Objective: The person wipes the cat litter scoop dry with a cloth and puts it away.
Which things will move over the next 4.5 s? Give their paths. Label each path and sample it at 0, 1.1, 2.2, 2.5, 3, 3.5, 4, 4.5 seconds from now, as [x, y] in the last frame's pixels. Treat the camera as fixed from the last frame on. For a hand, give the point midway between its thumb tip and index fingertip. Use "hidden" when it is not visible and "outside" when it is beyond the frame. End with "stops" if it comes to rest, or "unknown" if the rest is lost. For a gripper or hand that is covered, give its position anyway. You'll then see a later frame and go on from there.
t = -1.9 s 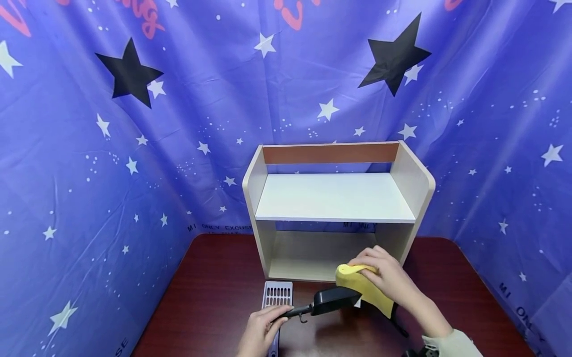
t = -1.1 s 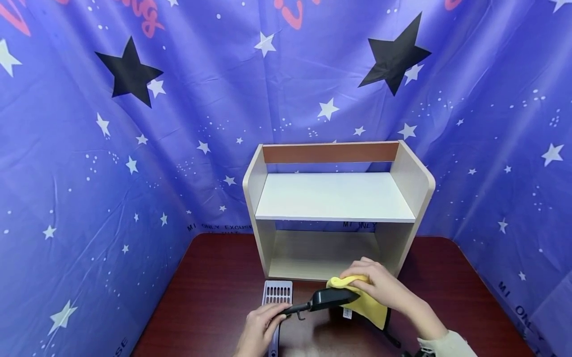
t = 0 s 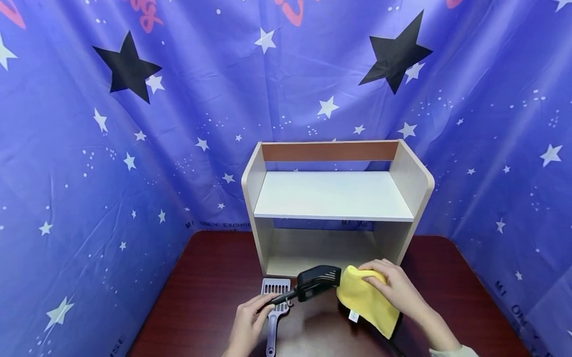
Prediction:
black litter scoop: [307, 286] [308, 261] [289, 215] [283, 202] [282, 194] stops
yellow cloth: [366, 299] [338, 294] [342, 313] [349, 317] [356, 320] [361, 323] stops
left hand: [280, 302] [293, 295] [276, 252] [274, 236] [276, 219] [277, 215] [274, 223] [268, 250]
right hand: [365, 277] [344, 277] [345, 294] [351, 299] [361, 303] [366, 307] stops

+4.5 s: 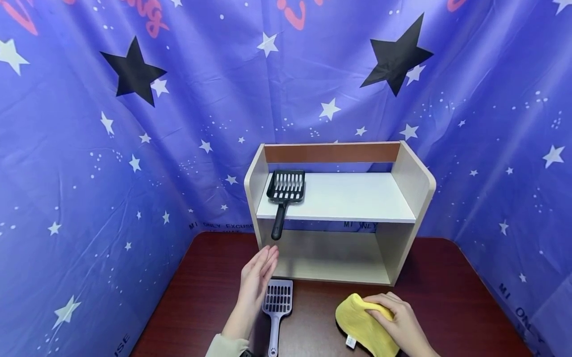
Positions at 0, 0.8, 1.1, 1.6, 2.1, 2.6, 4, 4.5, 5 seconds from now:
lavender litter scoop: [277, 304] [277, 304] [277, 304] [277, 303] [276, 304] [279, 300] [297, 290] [305, 291] [312, 292]
yellow cloth: [365, 324] [368, 326] [368, 326] [368, 325] [369, 325] [368, 325] [354, 328] [345, 322] [339, 312]
left hand: [270, 250] [264, 308] [267, 319] [276, 329] [277, 336] [276, 331] [288, 320] [293, 320] [300, 321]
right hand: [370, 308] [373, 308] [374, 307] [373, 307] [375, 307] [373, 307] [354, 310] [341, 305] [333, 296]

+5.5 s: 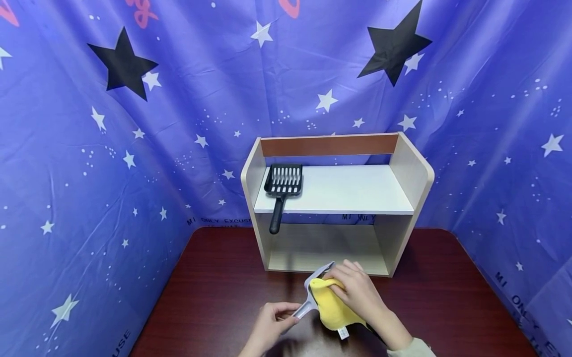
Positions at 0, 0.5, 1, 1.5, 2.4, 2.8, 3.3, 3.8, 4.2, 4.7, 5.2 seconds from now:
yellow cloth: [333, 303] [333, 302] [336, 303] [339, 302] [344, 295] [331, 297] [337, 296] [344, 291] [353, 278] [356, 268] [335, 277]
left hand: [305, 316] [307, 316] [307, 316] [305, 316] [297, 316] [305, 312] [301, 311] [296, 313] [287, 308] [286, 307] [294, 306]
right hand: [331, 285] [332, 282] [337, 279] [343, 276] [348, 276] [333, 282] [340, 275] [353, 271] [364, 260] [367, 253] [337, 269]

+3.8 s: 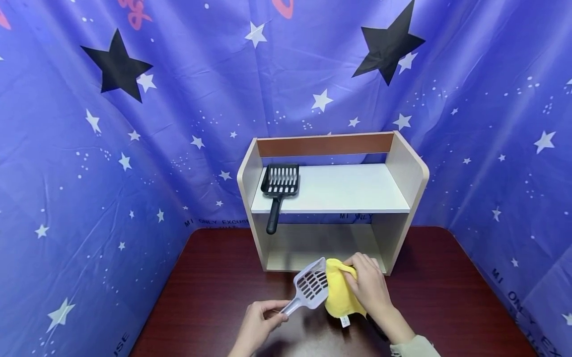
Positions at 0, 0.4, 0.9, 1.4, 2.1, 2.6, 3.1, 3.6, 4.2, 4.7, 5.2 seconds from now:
lavender litter scoop: [307, 290] [303, 287] [306, 292] [316, 298] [309, 295] [307, 293] [320, 297] [318, 298] [305, 289] [299, 278] [307, 268]
yellow cloth: [341, 290] [350, 277] [353, 267] [332, 276] [326, 279] [349, 295] [342, 290] [343, 298] [354, 304] [355, 305] [332, 313]
left hand: [294, 313] [285, 308] [284, 307] [292, 305] [286, 299] [282, 298] [292, 300] [290, 300] [279, 294] [273, 287] [283, 281]
right hand: [351, 269] [361, 259] [364, 252] [334, 268] [331, 286] [343, 283] [336, 277] [337, 285] [349, 284] [355, 282] [338, 288]

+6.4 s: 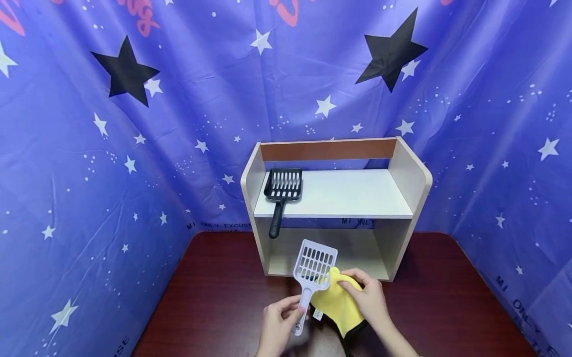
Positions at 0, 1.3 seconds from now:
lavender litter scoop: [312, 276] [314, 236]
yellow cloth: [340, 301] [381, 295]
left hand: [309, 304] [313, 264]
right hand: [343, 280] [394, 275]

